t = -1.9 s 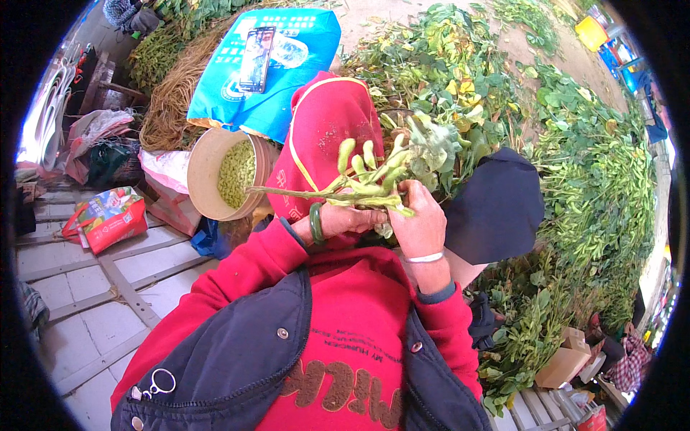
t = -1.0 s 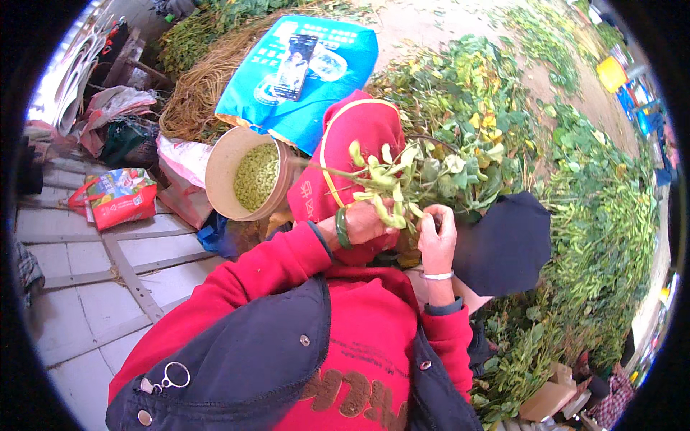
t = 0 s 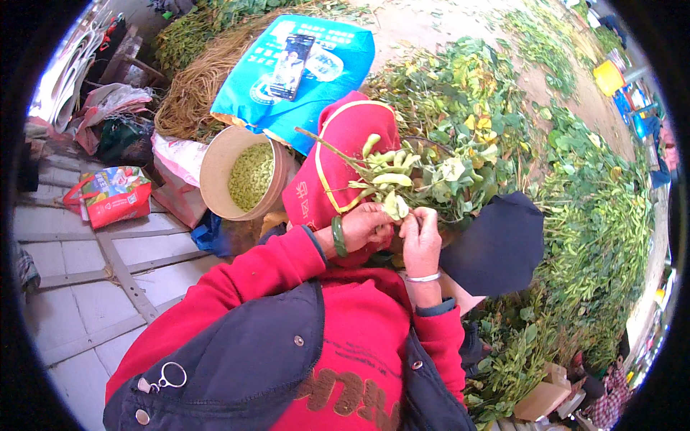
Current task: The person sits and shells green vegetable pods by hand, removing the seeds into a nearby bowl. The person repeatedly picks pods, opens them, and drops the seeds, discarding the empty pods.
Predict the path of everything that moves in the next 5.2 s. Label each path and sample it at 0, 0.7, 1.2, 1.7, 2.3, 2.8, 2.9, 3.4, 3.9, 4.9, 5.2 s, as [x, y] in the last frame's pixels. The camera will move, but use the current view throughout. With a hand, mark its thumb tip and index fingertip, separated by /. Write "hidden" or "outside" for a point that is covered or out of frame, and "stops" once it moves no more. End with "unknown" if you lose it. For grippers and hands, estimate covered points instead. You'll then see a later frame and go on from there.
left hand: [394, 215]/[400, 224] [401, 225]/[393, 234] [391, 224]/[402, 225] [390, 225]/[392, 232] [391, 218]/[398, 226] [391, 221]/[397, 224] [386, 253]/[388, 263] [390, 202]/[395, 212] [392, 200]/[396, 207] [397, 208]/[404, 212] [392, 210]/[399, 215]
right hand: [410, 216]/[413, 216] [398, 233]/[396, 231] [406, 228]/[402, 231] [398, 225]/[405, 219] [406, 223]/[405, 219] [380, 204]/[394, 202] [392, 201]/[397, 200] [409, 206]/[407, 211] [397, 216]/[389, 213] [406, 214]/[401, 219] [395, 210]/[404, 207]

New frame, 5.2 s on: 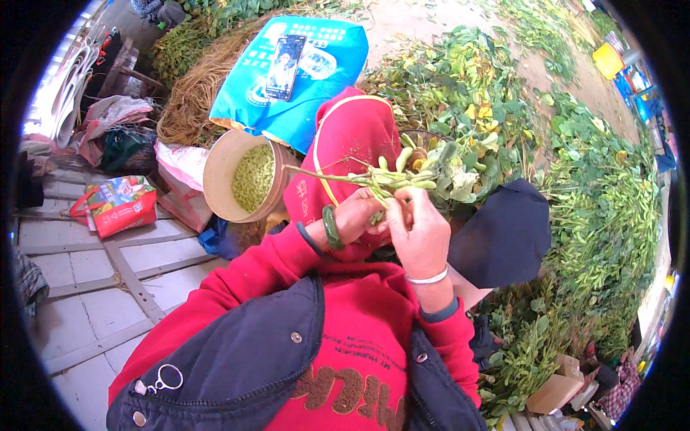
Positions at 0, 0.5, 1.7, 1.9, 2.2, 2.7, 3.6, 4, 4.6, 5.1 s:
handful of shelled green beans: [376, 218] hidden [358, 216] [361, 209] hidden hidden [364, 217] [364, 212] [364, 204] [364, 198]
left hand: [393, 205]/[400, 209] [389, 222]/[393, 227] [372, 195]/[386, 194] [372, 184]/[380, 194] [378, 189]/[385, 196] [376, 198]/[381, 203] [372, 206]/[381, 206] [383, 213]/[392, 210] [379, 200]/[387, 198] [379, 208]/[382, 205]
right hand: [395, 204]/[403, 200] [387, 206]/[393, 203] [396, 173]/[403, 171] [390, 190]/[399, 188] [387, 204]/[390, 203] [385, 213]/[384, 211] [390, 200]/[394, 199] [404, 189]/[406, 193] [392, 209]/[388, 199] [382, 214]/[377, 212]

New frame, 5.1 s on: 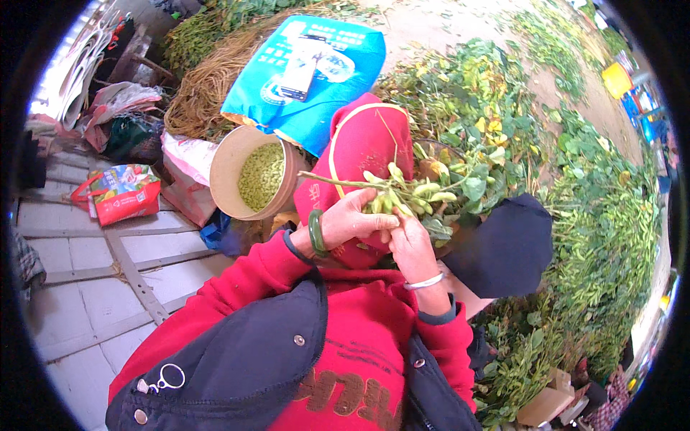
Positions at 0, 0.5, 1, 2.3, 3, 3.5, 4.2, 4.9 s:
leafy soybean stalk with green pods: [401, 192] [399, 178] [400, 176] [395, 180] [394, 187] [386, 195] [417, 171] [403, 182]
handful of shelled green beans: [376, 205] [360, 203] [354, 197] hidden [380, 224] [380, 229] [365, 218] [372, 231]
left hand: [391, 216]/[393, 213] [372, 183]/[381, 186] [362, 172]/[379, 178] [410, 201]/[408, 211] [401, 212]/[407, 212] [390, 212]/[398, 225] [377, 198]/[390, 203] [387, 221]/[398, 219]
right hand: [392, 222]/[387, 219] [427, 212]/[423, 216] [394, 204]/[401, 202] [408, 226]/[401, 226] [417, 217]/[408, 216] [416, 198]/[423, 200] [449, 195]/[449, 197] [434, 195]/[433, 193]

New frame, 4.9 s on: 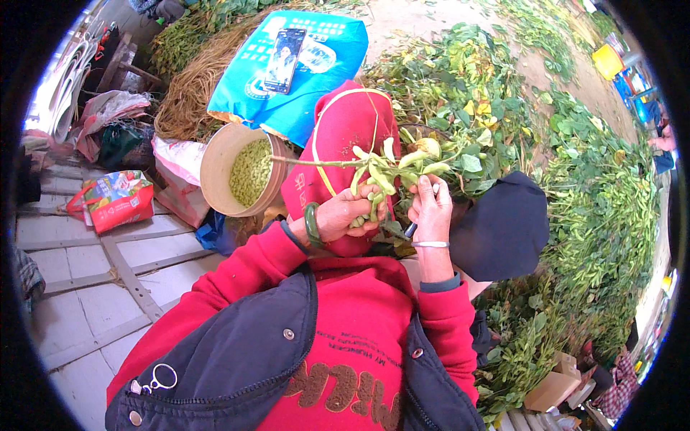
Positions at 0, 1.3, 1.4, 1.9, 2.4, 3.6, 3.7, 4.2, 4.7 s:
handful of shelled green beans: [361, 218] [383, 224] [380, 208] [373, 209] [366, 209] [376, 228] [372, 211] hidden hidden
left hand: [376, 207]/[387, 204] [401, 208]/[405, 221] [397, 187]/[403, 197] [396, 192]/[402, 190] [390, 198]/[397, 199] [391, 209]/[400, 219] [389, 193]/[401, 198] [391, 192]/[397, 198] [395, 199]/[399, 205]
right hand: [423, 178]/[422, 176] [413, 180]/[415, 179] [411, 183]/[415, 182] [404, 205]/[396, 200] [398, 209]/[391, 211] [410, 188]/[415, 185] [406, 191]/[411, 189] [396, 209]/[390, 205] [395, 206]/[393, 211]

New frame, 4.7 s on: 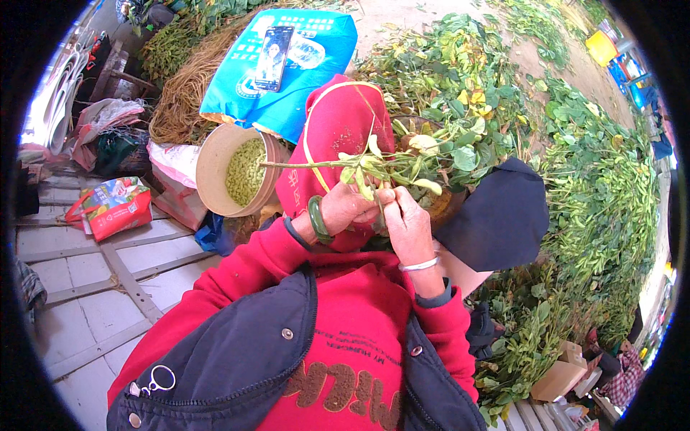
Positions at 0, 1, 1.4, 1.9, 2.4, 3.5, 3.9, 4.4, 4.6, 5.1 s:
leafy soybean stalk with green pods: [379, 168] [380, 145] [379, 146] [377, 149] [375, 151] [373, 154] [375, 167] [378, 162] stops
handful of shelled green beans: hidden [355, 185] [369, 213] hidden hidden [369, 225] [366, 232] [381, 222] [379, 219] [374, 213]
left hand: [389, 191]/[394, 197] [365, 170]/[382, 154] [389, 189]/[401, 194] [396, 199]/[400, 206] [398, 207]/[401, 208] [386, 216]/[403, 212] [384, 208]/[389, 220] [403, 202]/[405, 212] [404, 203]/[404, 205] [396, 207]/[401, 208]
right hand: [390, 198]/[388, 203] [411, 195]/[414, 197] [411, 197]/[416, 200] [401, 214]/[394, 215] [402, 216]/[402, 215] [419, 180]/[425, 176] [437, 182]/[440, 185] [410, 216]/[421, 215] [409, 217]/[414, 213] [398, 224]/[395, 225]

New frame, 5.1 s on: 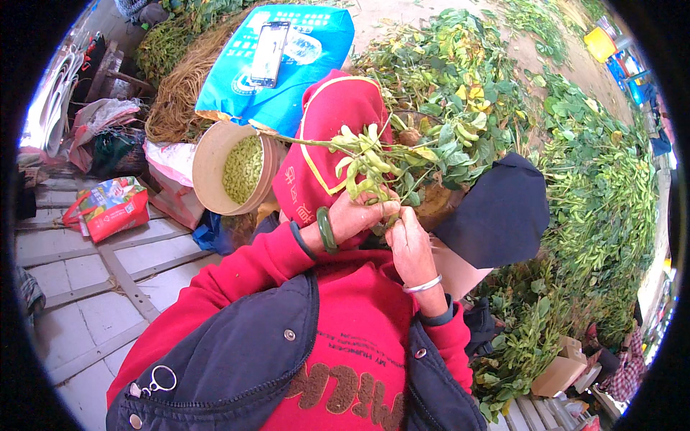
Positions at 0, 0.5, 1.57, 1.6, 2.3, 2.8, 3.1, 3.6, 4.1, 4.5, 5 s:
leafy soybean stalk with green pods: [373, 157] [374, 156] [374, 153] [374, 153] [379, 157] [374, 145] [371, 154] [372, 166] [364, 144] stops
left hand: [395, 203]/[400, 204] [390, 214]/[394, 210] [208, 155]/[221, 151] [221, 156]/[236, 154] [397, 194]/[401, 178] [379, 177]/[384, 163] [383, 178]/[397, 183] [388, 184]/[396, 184] [371, 168]/[385, 161] [378, 182]/[390, 166] [398, 210]/[405, 228]
right hand: [398, 221]/[394, 222] [391, 218]/[387, 220] [401, 210]/[394, 213] [400, 210]/[393, 213] [419, 181]/[423, 179] [411, 161]/[420, 163] [402, 190]/[407, 186] [411, 190]/[418, 183] [422, 181]/[431, 174] [421, 159]/[430, 158] [444, 181]/[449, 179]

